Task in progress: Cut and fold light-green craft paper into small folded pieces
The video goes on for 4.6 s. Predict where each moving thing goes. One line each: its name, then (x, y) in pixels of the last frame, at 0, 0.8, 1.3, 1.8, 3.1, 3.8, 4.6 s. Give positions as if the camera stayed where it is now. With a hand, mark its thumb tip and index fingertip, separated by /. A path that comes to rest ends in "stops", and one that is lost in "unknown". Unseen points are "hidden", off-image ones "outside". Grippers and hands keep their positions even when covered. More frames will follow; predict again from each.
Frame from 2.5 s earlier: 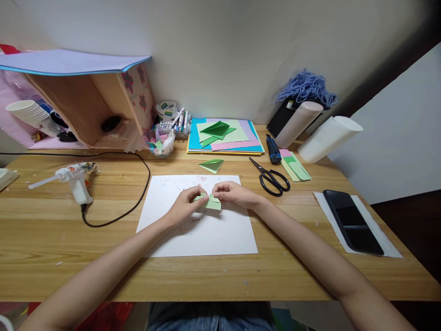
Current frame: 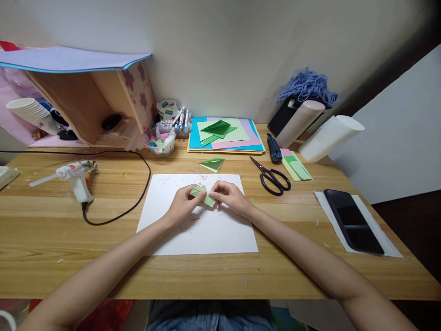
small folded light-green paper piece: (205, 197) (209, 196) (208, 204) (208, 208) stops
left hand: (206, 193)/(205, 197) (207, 190)/(206, 197) (207, 197)/(202, 204) (207, 202)/(206, 205) (206, 206)/(205, 210) stops
right hand: (211, 194)/(213, 196) (210, 191)/(211, 192) (210, 198)/(212, 199) (210, 202)/(211, 202) (210, 208)/(211, 206) (208, 209)/(210, 208) (209, 205)/(210, 205)

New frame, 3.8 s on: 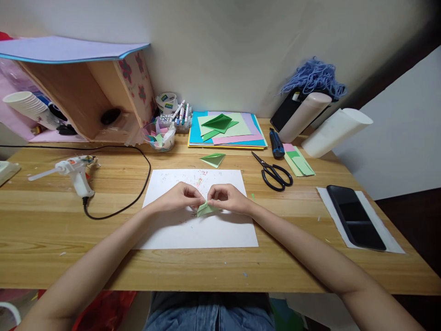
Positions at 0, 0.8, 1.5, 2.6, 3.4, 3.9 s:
small folded light-green paper piece: (205, 209) (205, 205) (209, 206) (210, 202) (208, 197) (207, 198)
left hand: (205, 201)/(204, 207) (206, 199)/(205, 203) (210, 200)/(205, 203) (209, 192)/(210, 196) (208, 188)/(207, 193) (206, 189)/(207, 192)
right hand: (208, 204)/(210, 203) (209, 200)/(211, 200) (208, 196)/(209, 197) (212, 191)/(207, 189) (212, 188)/(208, 188) (211, 187)/(211, 191)

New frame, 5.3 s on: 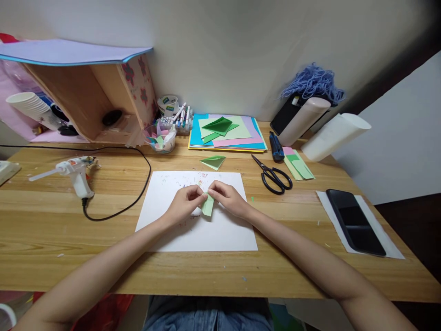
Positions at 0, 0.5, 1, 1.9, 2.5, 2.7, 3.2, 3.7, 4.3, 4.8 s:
small folded light-green paper piece: (208, 206) (208, 202) (209, 192) (207, 192) (206, 195) (206, 192) (207, 194) (208, 198) stops
right hand: (210, 191)/(212, 197) (210, 193)/(215, 200) (212, 187)/(215, 189) (214, 193)/(205, 186) (213, 195)/(203, 188) (211, 193)/(205, 188) (210, 191)/(209, 195) (211, 194)/(211, 195) (209, 200)/(214, 202) (208, 202)/(217, 209)

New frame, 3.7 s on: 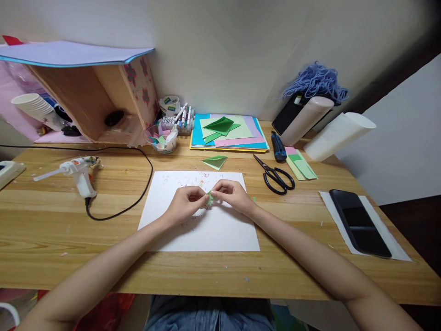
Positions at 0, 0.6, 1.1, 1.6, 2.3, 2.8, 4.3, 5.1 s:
small folded light-green paper piece: (209, 198) (209, 198) (210, 199) (208, 194) (207, 203) (208, 200) (237, 162) hidden
left hand: (210, 197)/(208, 203) (209, 196)/(207, 202) (210, 199)/(207, 204) (213, 198)/(209, 200) (210, 202)/(204, 205) (209, 199)/(203, 203) (202, 181)/(209, 188) (200, 181)/(206, 190)
right hand: (212, 194)/(213, 195) (210, 200)/(215, 202) (210, 202)/(219, 209) (212, 196)/(212, 206) (210, 197)/(215, 205) (209, 200)/(217, 207) (240, 159)/(239, 157) (218, 154)/(213, 155)

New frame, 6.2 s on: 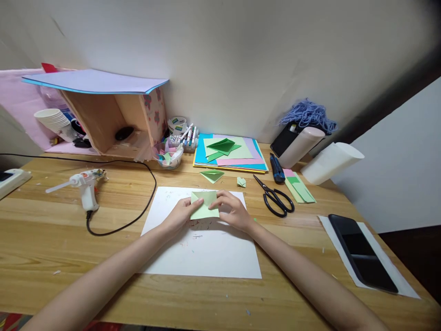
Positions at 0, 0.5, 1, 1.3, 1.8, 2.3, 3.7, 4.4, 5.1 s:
left hand: (205, 201)/(210, 205) (203, 197)/(211, 202) (208, 208)/(207, 208) (206, 201)/(210, 210) (208, 205)/(210, 209) (208, 205)/(211, 209) (207, 205)/(208, 210) stops
right hand: (218, 211)/(211, 210) (214, 204)/(219, 207) (213, 212)/(210, 215) (212, 205)/(216, 210) (215, 202)/(217, 199) (216, 200)/(217, 204) (213, 203)/(213, 204) (212, 205)/(213, 207) (205, 212)/(206, 217)

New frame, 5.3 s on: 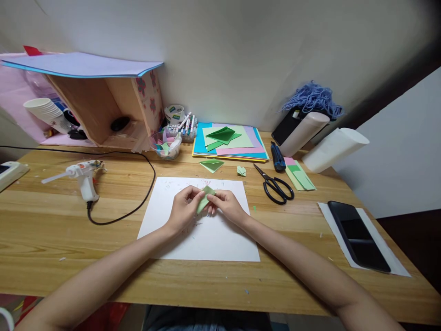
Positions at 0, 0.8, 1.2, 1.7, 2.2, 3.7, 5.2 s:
creased light-green paper square: (205, 199) (204, 200) (206, 203) (200, 201) (208, 196) (206, 194) (206, 182)
left hand: (205, 193)/(203, 199) (205, 193)/(200, 200) (206, 196)/(203, 200) (198, 188)/(196, 194) (211, 204)/(210, 186) (206, 196)/(200, 208) (191, 185)/(189, 186)
right hand: (207, 195)/(206, 206) (207, 196)/(207, 206) (206, 199)/(212, 211) (204, 199)/(208, 210) (215, 187)/(220, 200) (209, 199)/(211, 202) (214, 188)/(215, 194)

